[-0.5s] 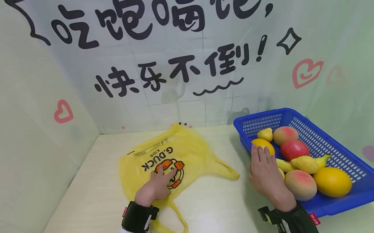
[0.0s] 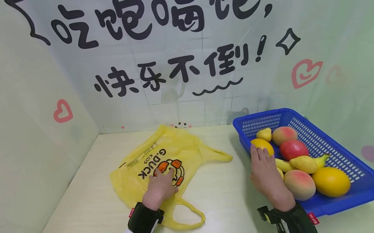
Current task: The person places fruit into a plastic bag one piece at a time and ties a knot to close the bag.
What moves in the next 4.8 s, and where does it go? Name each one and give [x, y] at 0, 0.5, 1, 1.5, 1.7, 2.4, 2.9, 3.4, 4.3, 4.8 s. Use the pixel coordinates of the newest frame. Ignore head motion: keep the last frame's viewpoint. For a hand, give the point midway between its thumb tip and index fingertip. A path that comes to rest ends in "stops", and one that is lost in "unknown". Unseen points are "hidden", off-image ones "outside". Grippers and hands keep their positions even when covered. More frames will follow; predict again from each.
yellow plastic bag: [162, 168] [160, 173] [161, 182] [160, 183] [158, 184] [157, 188] [158, 189] [158, 189] [166, 187] [168, 186]
blue plastic basket: [306, 161] [301, 161] [301, 161] [301, 161] [300, 161] [297, 162] stops
left hand: [174, 176] [177, 179] [176, 188] [179, 178] [178, 180] [179, 182] [188, 185] [178, 177] [183, 167] [170, 161]
right hand: [246, 159] [244, 161] [245, 155] [244, 157] [243, 158] [239, 163] [240, 162] [237, 158] [188, 179] [191, 186]

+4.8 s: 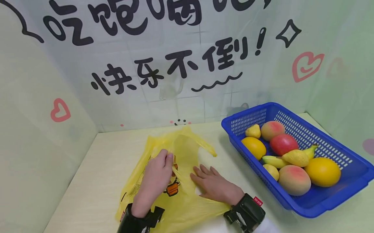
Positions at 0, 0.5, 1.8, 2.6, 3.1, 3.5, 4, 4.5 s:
yellow plastic bag: [169, 183] [170, 175] [168, 179] [170, 183] stops
left hand: [170, 158] [162, 154] [146, 139] [155, 144] [160, 145] stops
right hand: [192, 182] [192, 180] [193, 181] [193, 185] [194, 178] [199, 174] [207, 149] [234, 127]

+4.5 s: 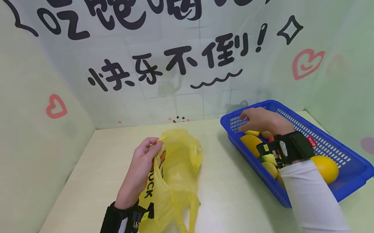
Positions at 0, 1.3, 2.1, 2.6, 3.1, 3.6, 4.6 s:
large yellow lemon: [252, 145] [253, 145] [253, 143] [258, 133] [243, 124] [201, 142] [168, 171]
right hand: [233, 125] [236, 142] [238, 142] [243, 132] [228, 123] [192, 140] [163, 172]

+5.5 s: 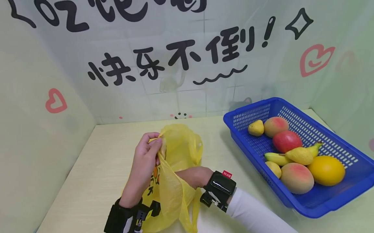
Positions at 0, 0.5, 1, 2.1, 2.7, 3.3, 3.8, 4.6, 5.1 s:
pink and yellow peach: [276, 127] [276, 127] [276, 127] [276, 127] [276, 127] [272, 127] [270, 127] [272, 115] [252, 101]
left hand: [160, 137] [159, 137] [160, 137] [158, 137] [151, 140] [150, 141] [151, 139] stops
right hand: [173, 190] [179, 190] [178, 188] [240, 117] [263, 127] [266, 125] [263, 125] [265, 111] [243, 98]

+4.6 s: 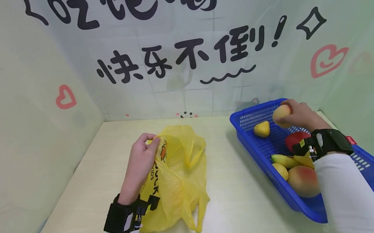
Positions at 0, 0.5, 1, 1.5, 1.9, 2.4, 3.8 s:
pink and yellow peach: [284, 116] [263, 101] [224, 110] [194, 132] [183, 144] [175, 152] [174, 164]
right hand: [273, 112] [251, 98] [212, 109] [183, 132] [173, 143] [168, 151] [168, 162]

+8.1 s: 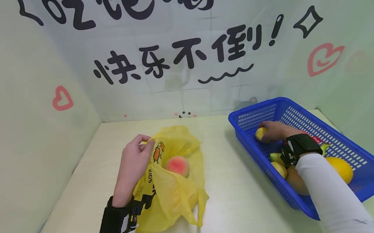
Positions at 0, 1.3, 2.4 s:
small yellow pear: [262, 134] [259, 106] [178, 138]
right hand: [255, 134] [249, 105] [172, 139]

